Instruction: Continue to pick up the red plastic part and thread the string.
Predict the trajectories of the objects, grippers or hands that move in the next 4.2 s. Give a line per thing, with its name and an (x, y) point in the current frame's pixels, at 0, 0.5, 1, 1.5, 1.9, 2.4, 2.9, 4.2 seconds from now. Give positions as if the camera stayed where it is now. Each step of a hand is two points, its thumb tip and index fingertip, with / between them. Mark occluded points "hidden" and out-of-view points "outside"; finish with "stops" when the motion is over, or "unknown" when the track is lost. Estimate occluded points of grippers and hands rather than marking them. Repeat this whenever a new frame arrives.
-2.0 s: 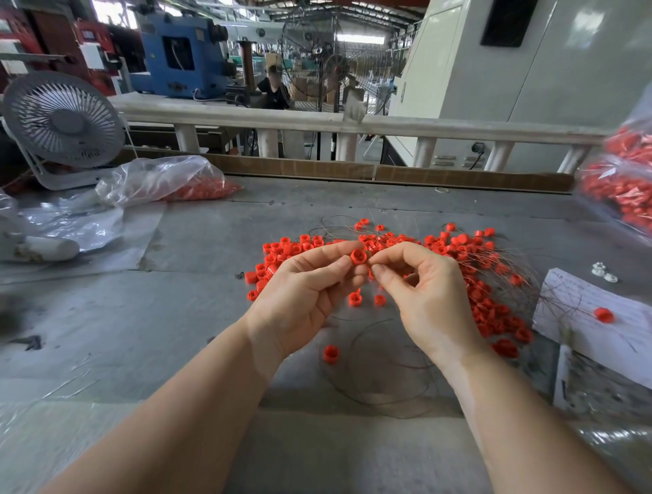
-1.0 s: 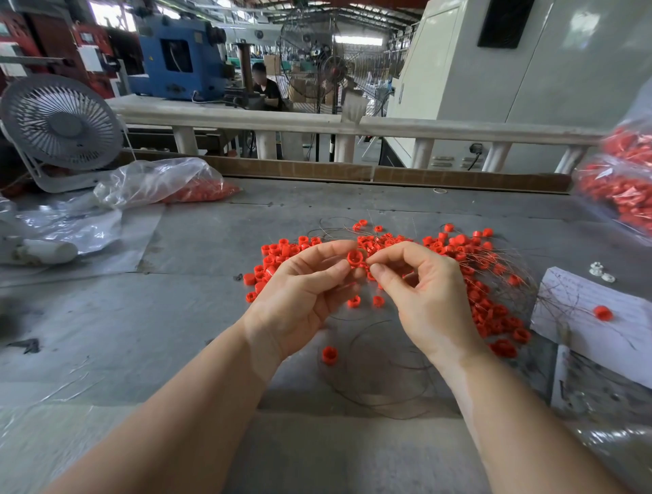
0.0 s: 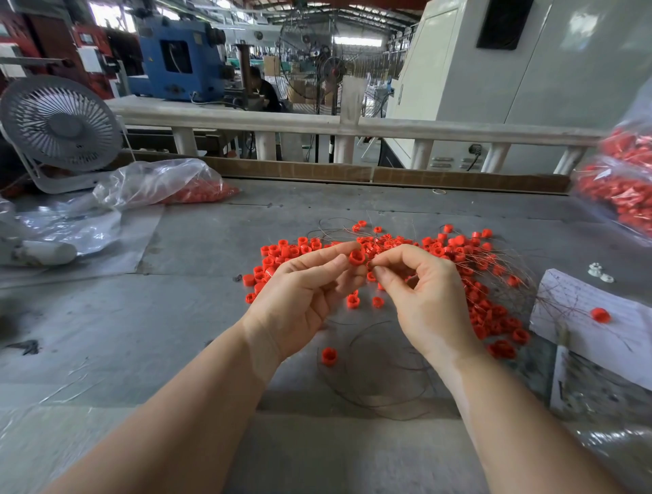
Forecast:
left hand: (348, 264)/(365, 249) (348, 270)/(367, 251) (352, 273)/(367, 253) (351, 273)/(365, 256) (351, 273)/(368, 256) (353, 275)/(364, 260) (353, 276)/(366, 258) (351, 270)/(367, 257)

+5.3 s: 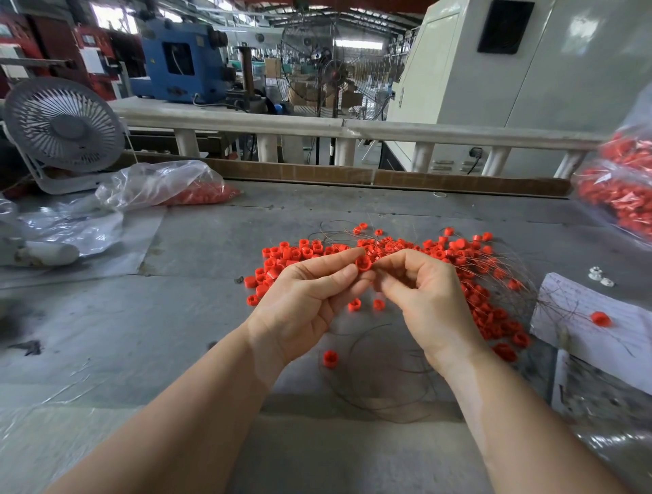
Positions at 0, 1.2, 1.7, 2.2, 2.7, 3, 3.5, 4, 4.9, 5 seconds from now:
small red plastic insert: (379, 305) (379, 305) (379, 305) (378, 306) (377, 260) (379, 257) (384, 252) (370, 264) (381, 254) (380, 255)
right hand: (366, 269)/(367, 269) (365, 282)/(366, 278) (390, 281)/(388, 274) (378, 303)/(370, 296) (373, 264)/(377, 256) (377, 261)/(378, 253) (385, 253)/(386, 256) (367, 268)/(368, 258) (384, 253)/(377, 258) (384, 256)/(375, 254)

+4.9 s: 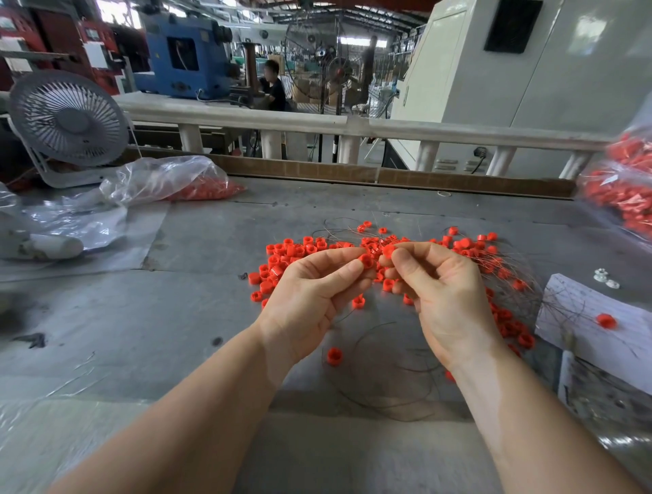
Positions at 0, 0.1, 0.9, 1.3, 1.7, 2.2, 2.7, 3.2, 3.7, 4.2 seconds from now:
small red plastic insert: (389, 251) (389, 252) (394, 247) (391, 248) (375, 259) (373, 262) stops
right hand: (391, 250)/(383, 255) (391, 253)/(382, 251) (397, 255)/(389, 251) (393, 257)/(388, 252) (377, 260)/(374, 259) (382, 261)/(378, 263) (384, 261)/(377, 262) (384, 260)/(376, 261) (381, 265)/(376, 266) (382, 266)/(377, 267)

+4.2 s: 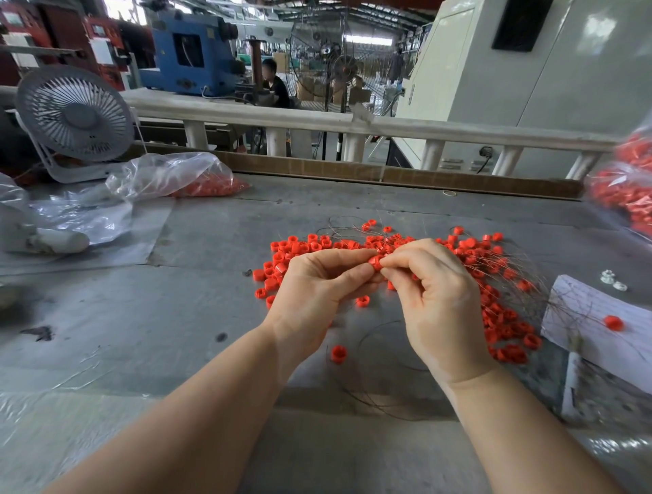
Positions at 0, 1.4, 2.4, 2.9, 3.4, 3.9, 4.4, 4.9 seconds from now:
red plastic cap: (376, 263) (391, 265) (379, 264) (374, 259) (378, 259) (379, 260) stops
small red plastic insert: (377, 263) (391, 265) (380, 264) (375, 260) (378, 259) (379, 260) stops
left hand: (374, 269)/(385, 253) (351, 285)/(390, 265) (375, 268)/(381, 254) (371, 263)/(380, 248) (374, 264)/(366, 250) (379, 269)/(364, 255) (377, 269)/(366, 259) (378, 274)/(366, 265)
right hand: (388, 263)/(383, 265) (391, 269)/(397, 273) (391, 266)/(390, 257) (407, 261)/(397, 246) (382, 260)/(374, 245) (380, 262)/(379, 249) (382, 261)/(381, 249) (379, 264)/(382, 259)

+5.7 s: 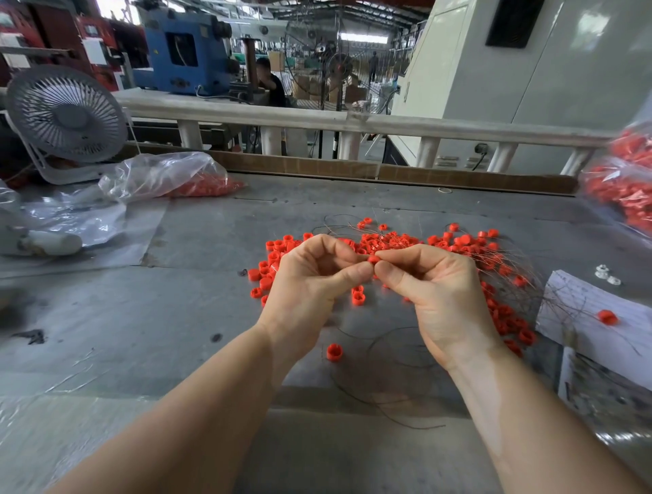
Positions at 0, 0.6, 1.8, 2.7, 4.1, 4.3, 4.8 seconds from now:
left hand: (373, 272)/(355, 264) (365, 264)/(365, 253) (370, 268)/(365, 259) (370, 267)/(364, 259) (358, 264)/(357, 253) (364, 260)/(349, 249) (368, 266)/(347, 251)
right hand: (376, 267)/(375, 256) (371, 264)/(372, 249) (372, 270)/(376, 257) (367, 273)/(373, 256) (359, 270)/(360, 253) (362, 265)/(360, 249) (369, 265)/(357, 265)

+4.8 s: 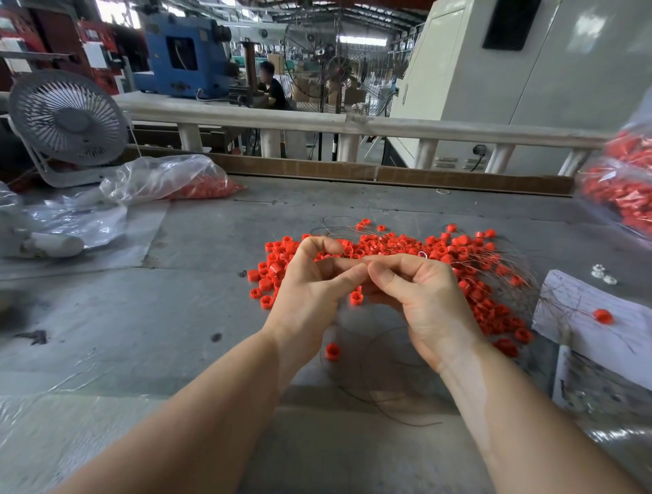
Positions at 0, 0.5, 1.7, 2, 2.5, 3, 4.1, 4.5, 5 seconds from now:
small red plastic insert: (370, 262) (374, 262) (364, 268) (368, 274) (361, 269) (364, 274) (367, 272) (360, 269) (360, 269)
left hand: (366, 266)/(345, 251) (380, 266)/(362, 250) (368, 271)/(356, 264) (370, 280)/(352, 266) (361, 272)/(353, 272) (367, 279)/(345, 266) (372, 280)/(343, 260) (361, 276)/(348, 266) (359, 275)/(347, 264)
right hand: (367, 264)/(355, 264) (375, 263)/(365, 258) (375, 273)/(358, 263) (377, 272)/(354, 268) (375, 274)/(357, 268) (370, 276)/(354, 268) (375, 280)/(368, 271) (373, 283)/(366, 271) (366, 283)/(367, 274)

